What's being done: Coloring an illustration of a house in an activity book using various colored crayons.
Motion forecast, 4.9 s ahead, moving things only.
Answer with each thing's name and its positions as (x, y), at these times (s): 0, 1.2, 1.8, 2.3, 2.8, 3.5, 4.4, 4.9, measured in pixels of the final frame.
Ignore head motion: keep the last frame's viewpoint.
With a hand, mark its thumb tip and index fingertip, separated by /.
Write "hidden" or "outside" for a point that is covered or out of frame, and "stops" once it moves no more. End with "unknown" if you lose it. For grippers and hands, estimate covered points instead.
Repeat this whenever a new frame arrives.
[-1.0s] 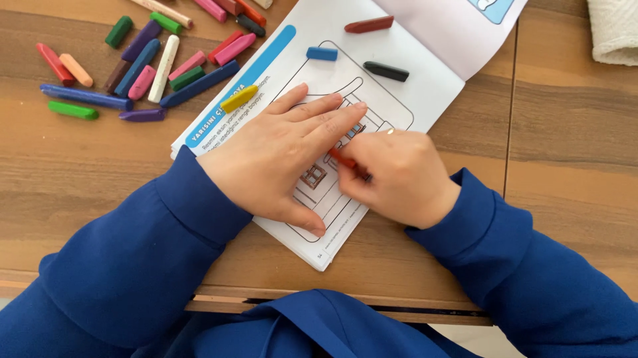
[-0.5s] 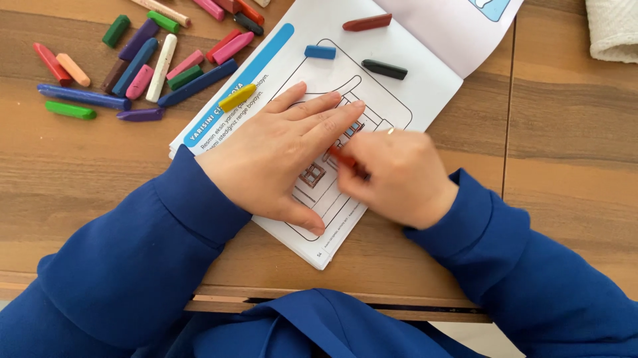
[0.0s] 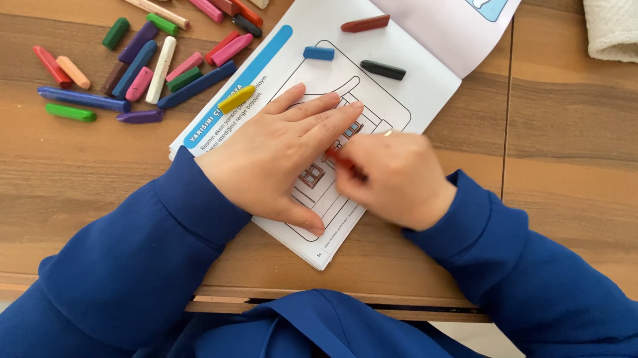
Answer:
red-orange crayon: (340, 159) (335, 163) (347, 150) (351, 145) (353, 146) (352, 147) (360, 161) (353, 175)
right hand: (341, 161)/(348, 163) (341, 163)/(347, 163) (348, 155)/(349, 152) (356, 152)/(361, 149) (358, 155)/(364, 153) (356, 155)/(370, 158) (361, 169)/(370, 169) (354, 176)/(364, 180)

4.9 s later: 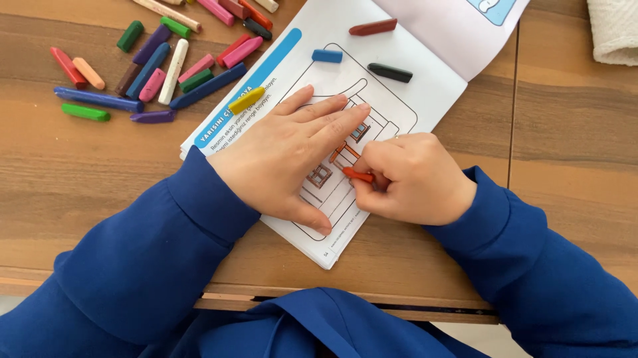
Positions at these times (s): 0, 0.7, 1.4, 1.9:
red-orange crayon: (359, 175) (363, 177) (378, 171) (367, 181)
right hand: (359, 176)/(370, 179) (365, 181)/(371, 179) (379, 181)/(383, 178) (370, 184)/(375, 182)

